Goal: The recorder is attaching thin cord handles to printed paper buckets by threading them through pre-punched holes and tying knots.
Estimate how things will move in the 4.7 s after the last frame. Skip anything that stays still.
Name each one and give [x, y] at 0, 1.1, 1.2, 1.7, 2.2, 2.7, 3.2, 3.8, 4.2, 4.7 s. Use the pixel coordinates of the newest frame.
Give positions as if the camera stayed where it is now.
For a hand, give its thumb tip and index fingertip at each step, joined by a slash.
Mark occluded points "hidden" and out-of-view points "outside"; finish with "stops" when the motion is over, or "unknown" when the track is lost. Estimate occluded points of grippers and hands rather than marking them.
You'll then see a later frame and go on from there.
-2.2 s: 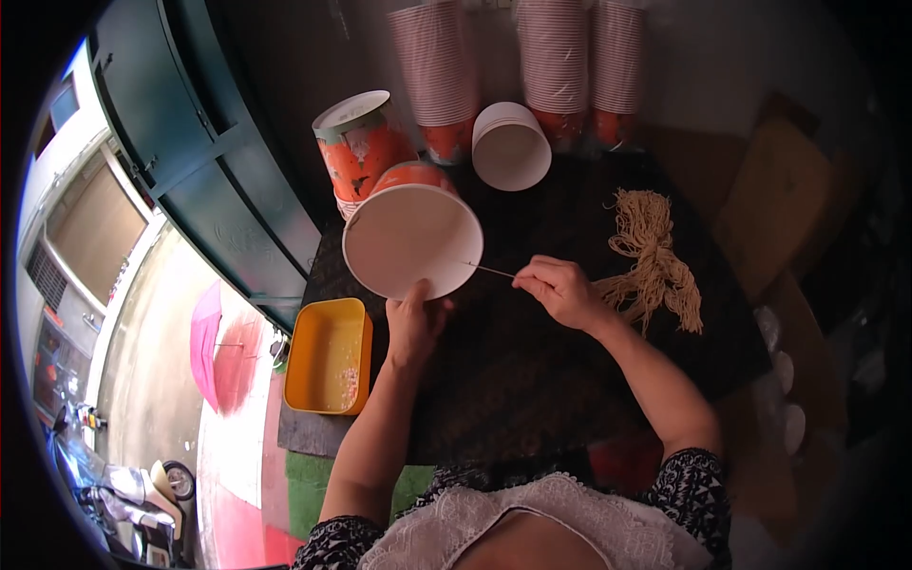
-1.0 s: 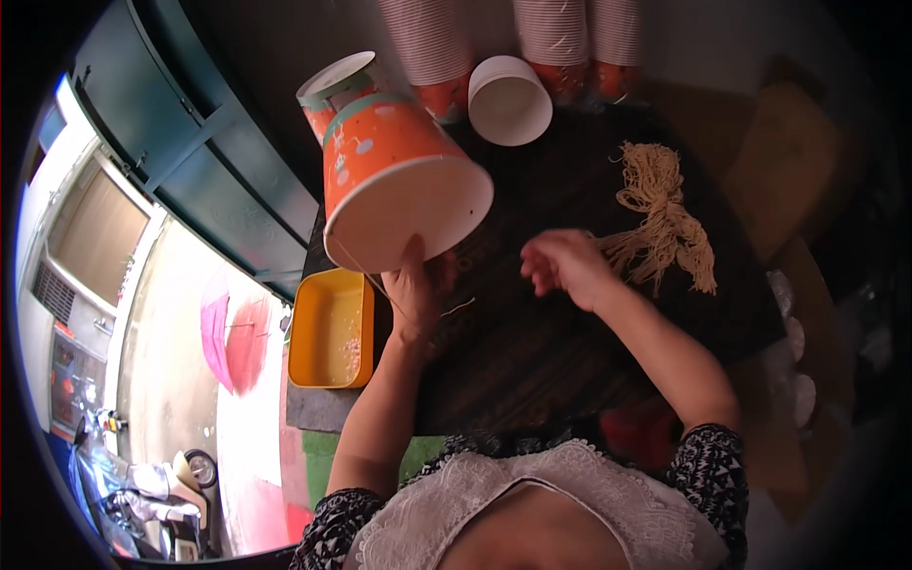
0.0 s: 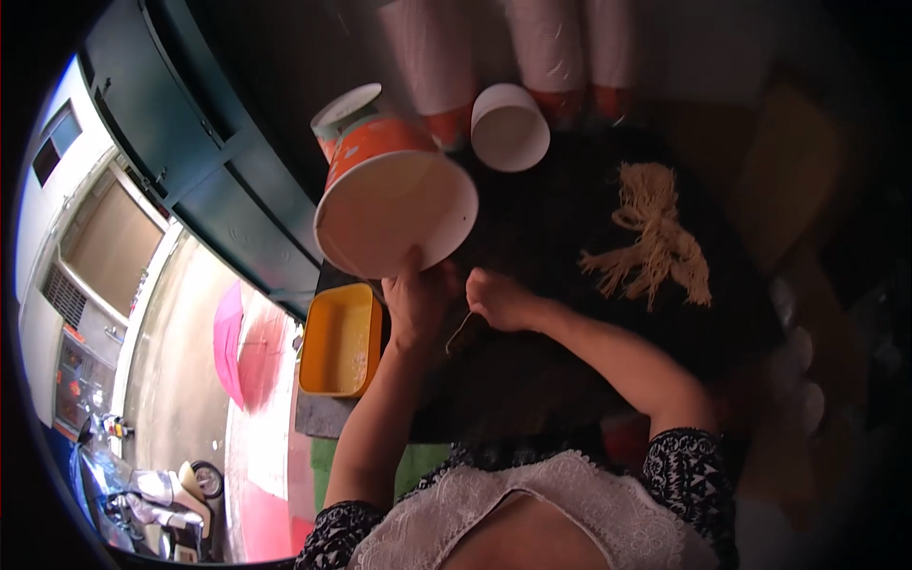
orange printed paper bucket: [395, 199] [381, 145] [385, 143] [396, 140] [418, 132] [444, 134] [448, 133] [423, 140] [446, 145] [441, 175]
thin beige cord: [453, 339] [462, 248] [462, 249] [451, 226] [457, 236] [476, 244] [476, 244] [468, 232] [479, 238] [474, 273]
left hand: [418, 247]/[424, 242] [423, 186]/[449, 172] [425, 186]/[452, 173] [431, 187]/[464, 188] [434, 194]/[457, 200] [452, 201]/[481, 200] [457, 203]/[489, 205] [448, 196]/[468, 192] [463, 194]/[483, 203] [509, 217]/[502, 212]
right hand: [472, 308]/[475, 306] [501, 183]/[497, 153] [500, 186]/[496, 155] [492, 202]/[483, 175] [508, 184]/[511, 189] [515, 186]/[521, 186] [517, 185]/[521, 187] [513, 174]/[512, 180] [514, 168]/[518, 185] [505, 186]/[511, 198]

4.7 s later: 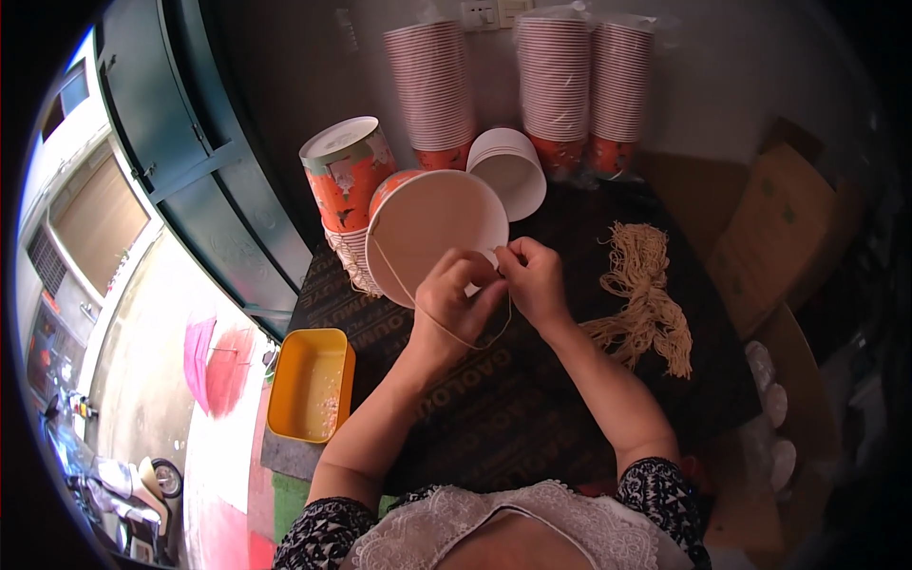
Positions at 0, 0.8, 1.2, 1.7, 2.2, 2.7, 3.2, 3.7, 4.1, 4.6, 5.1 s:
orange printed paper bucket: [432, 231] [405, 309] [410, 311] [415, 309] [454, 311] stops
thin beige cord: [456, 338] [440, 361] [440, 376] [438, 376] [462, 381] [467, 382] [474, 379] [469, 365] [476, 374] stops
left hand: [499, 287]/[493, 281] [455, 317]/[449, 321] [459, 326]/[454, 325] [464, 325]/[459, 328] [493, 349]/[483, 350] [495, 343]/[496, 341] stops
right hand: [497, 247]/[502, 260] [463, 316]/[462, 319] [466, 324]/[461, 329] [478, 336]/[480, 343] [505, 343]/[514, 349] [505, 329]/[516, 337] [516, 342]/[516, 347] [500, 344]/[499, 348] [520, 323]/[520, 327] [511, 337]/[505, 325] [506, 338]/[512, 335]

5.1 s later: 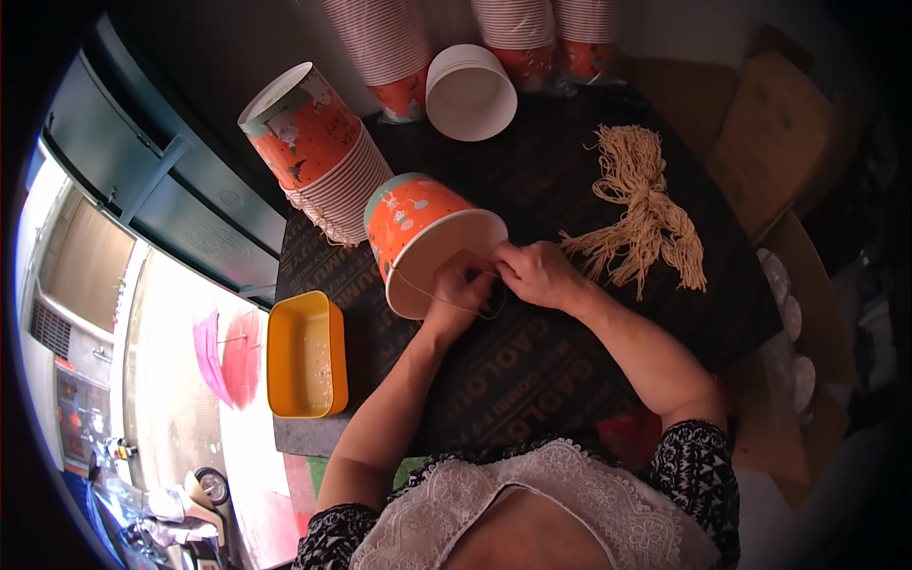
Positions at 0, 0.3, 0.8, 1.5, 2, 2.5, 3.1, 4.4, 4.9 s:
left hand: [487, 276]/[490, 269] [486, 267]/[485, 268] [487, 272]/[485, 271] [483, 271]/[484, 263] [483, 267]/[478, 259] [485, 270]/[478, 263] [485, 270]/[477, 266] [483, 265]/[485, 274] [478, 260]/[481, 269]
right hand: [498, 265]/[504, 260] [501, 267]/[507, 262] [504, 268]/[507, 265] [499, 259]/[493, 250] [497, 258]/[490, 247] [503, 257]/[487, 247] [502, 265]/[501, 260] [512, 271]/[501, 269] [512, 263]/[511, 259]

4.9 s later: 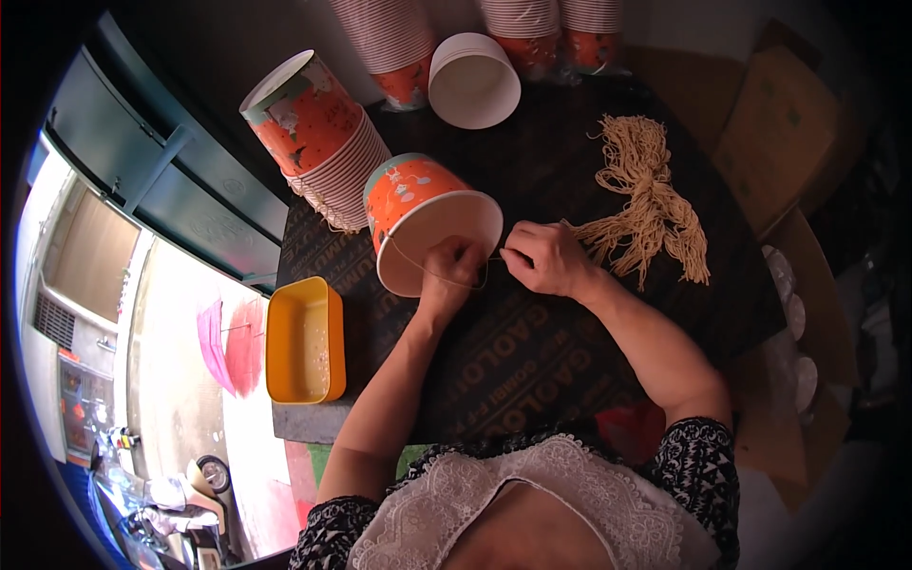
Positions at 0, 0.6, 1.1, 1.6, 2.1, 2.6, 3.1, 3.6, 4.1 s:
thin beige cord: [465, 285] [464, 259] [469, 259] [472, 259] [466, 262] stops
right hand: [512, 251]/[512, 247] [495, 269]/[506, 269] [507, 245]/[514, 247] [505, 257]/[508, 253] [496, 253]/[496, 251] [503, 239]/[503, 235] [497, 250]/[499, 236] [495, 256]/[492, 248] [486, 257]/[489, 251]

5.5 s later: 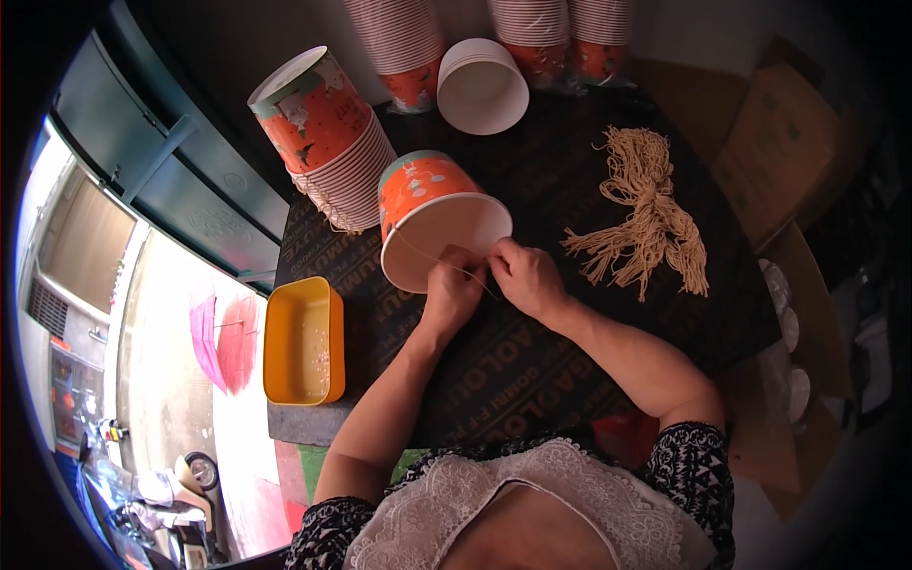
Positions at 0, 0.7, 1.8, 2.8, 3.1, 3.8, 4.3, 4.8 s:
orange printed paper bucket: [442, 221] [443, 221] [445, 217] [458, 201] [462, 204] [441, 215] stops
thin beige cord: [470, 275] [470, 274] [468, 274] [473, 231] [477, 238] [460, 268] [466, 263] [468, 261]
right hand: [492, 257]/[496, 256] [491, 263]/[496, 261] [494, 261]/[492, 260] [501, 256]/[503, 255] [506, 258]/[508, 257] [502, 260]/[505, 260] [511, 256]/[513, 256] [511, 255]/[515, 257]

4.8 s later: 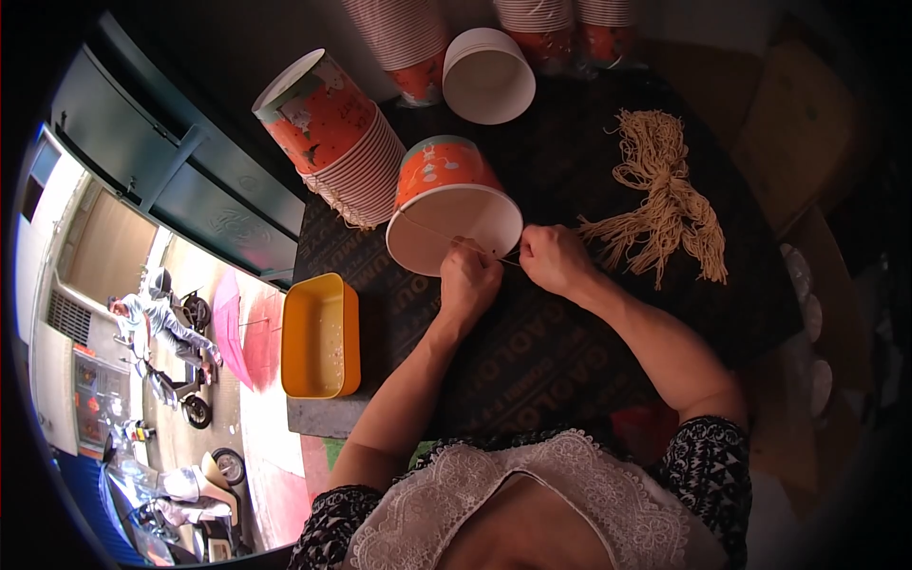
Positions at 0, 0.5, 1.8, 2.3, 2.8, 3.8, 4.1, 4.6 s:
orange printed paper bucket: [452, 205] [456, 205] [465, 204] [446, 240] [439, 269] [429, 198] [459, 203] [447, 193]
thin beige cord: [482, 252] [496, 260] [507, 259] [499, 310] [502, 299] [509, 269] [521, 296] [521, 284]
left hand: [486, 256]/[483, 261] [494, 259]/[490, 256] [510, 304]/[497, 305] [355, 279]/[328, 250] [359, 279]/[354, 254] [330, 196]/[346, 202] [361, 194]/[376, 198] [351, 185]/[373, 187]
right hand: [525, 244]/[528, 246] [511, 240]/[526, 246] [521, 230]/[535, 238] [527, 232]/[527, 232] [518, 244]/[517, 241] [541, 206]/[539, 195] [533, 202]/[541, 198] [543, 201]/[543, 194]

